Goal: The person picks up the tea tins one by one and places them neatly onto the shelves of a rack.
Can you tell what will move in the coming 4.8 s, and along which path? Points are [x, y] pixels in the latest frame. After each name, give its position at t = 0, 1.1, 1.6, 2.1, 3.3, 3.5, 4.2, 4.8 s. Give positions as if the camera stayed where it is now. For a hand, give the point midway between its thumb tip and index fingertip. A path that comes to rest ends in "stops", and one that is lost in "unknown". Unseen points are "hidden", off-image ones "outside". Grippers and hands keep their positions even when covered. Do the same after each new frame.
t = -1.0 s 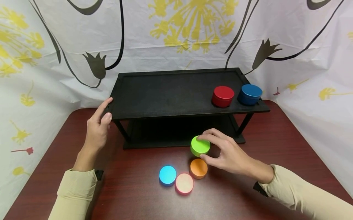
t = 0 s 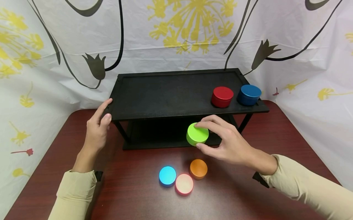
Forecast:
lime green tea tin: [197, 134] [195, 116] [194, 106] [195, 101] [195, 99] stops
right hand: [199, 137] [197, 117] [195, 108] [197, 103] [197, 100] stops

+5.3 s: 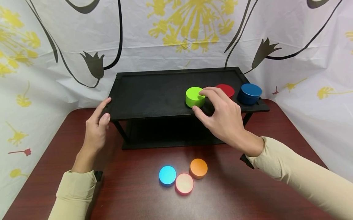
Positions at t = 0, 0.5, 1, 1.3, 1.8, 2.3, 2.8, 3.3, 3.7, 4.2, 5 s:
right hand: [200, 101] [205, 113] [209, 122] [209, 128] [208, 137] [203, 148] [200, 157] [200, 163] [200, 168] [200, 170] [199, 166]

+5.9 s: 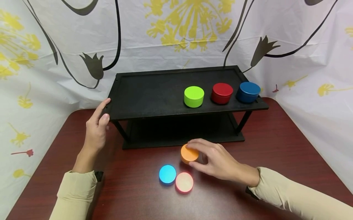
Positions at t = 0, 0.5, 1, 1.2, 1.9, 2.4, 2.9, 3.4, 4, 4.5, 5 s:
orange tea tin: [190, 154] [185, 146] [181, 143] [180, 138] [178, 132] [175, 128] [175, 121] [171, 114] [169, 106] [170, 101] [170, 99]
right hand: [191, 156] [186, 149] [183, 145] [182, 141] [179, 134] [177, 130] [176, 123] [172, 116] [169, 107] [170, 102] [170, 100]

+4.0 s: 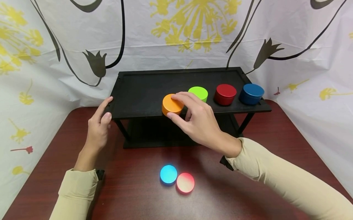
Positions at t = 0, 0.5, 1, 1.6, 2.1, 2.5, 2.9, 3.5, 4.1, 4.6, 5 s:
orange tea tin: [173, 106] [174, 101] stops
right hand: [173, 107] [174, 102] [173, 100] [173, 98] [172, 97] [173, 96] [175, 94] [180, 111] [183, 136] [186, 148] [187, 157]

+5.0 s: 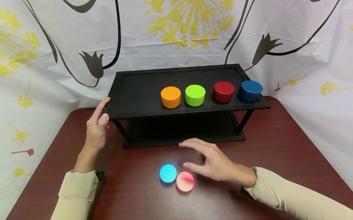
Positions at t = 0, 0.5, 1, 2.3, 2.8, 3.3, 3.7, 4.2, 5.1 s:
shiny red tea tin: [185, 182] [185, 182] [185, 182] [184, 182] [184, 183] [182, 183] [179, 183] [175, 182] [169, 168]
right hand: [185, 156] [187, 173] [187, 184] [187, 185] [187, 185] [184, 184] [181, 184] [178, 183] [172, 170]

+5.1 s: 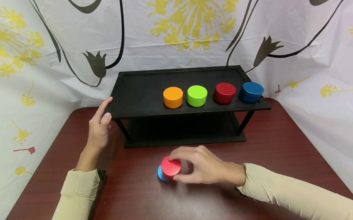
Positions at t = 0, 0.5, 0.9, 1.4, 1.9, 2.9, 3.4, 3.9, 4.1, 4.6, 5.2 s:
shiny red tea tin: [171, 167] [168, 160] [167, 154] [164, 149] [159, 139] [148, 121] [147, 112] [147, 105] [147, 103] [147, 100] [148, 98]
right hand: [174, 170] [172, 163] [171, 157] [167, 151] [162, 142] [151, 124] [150, 114] [150, 106] [148, 105] [149, 101] [148, 99]

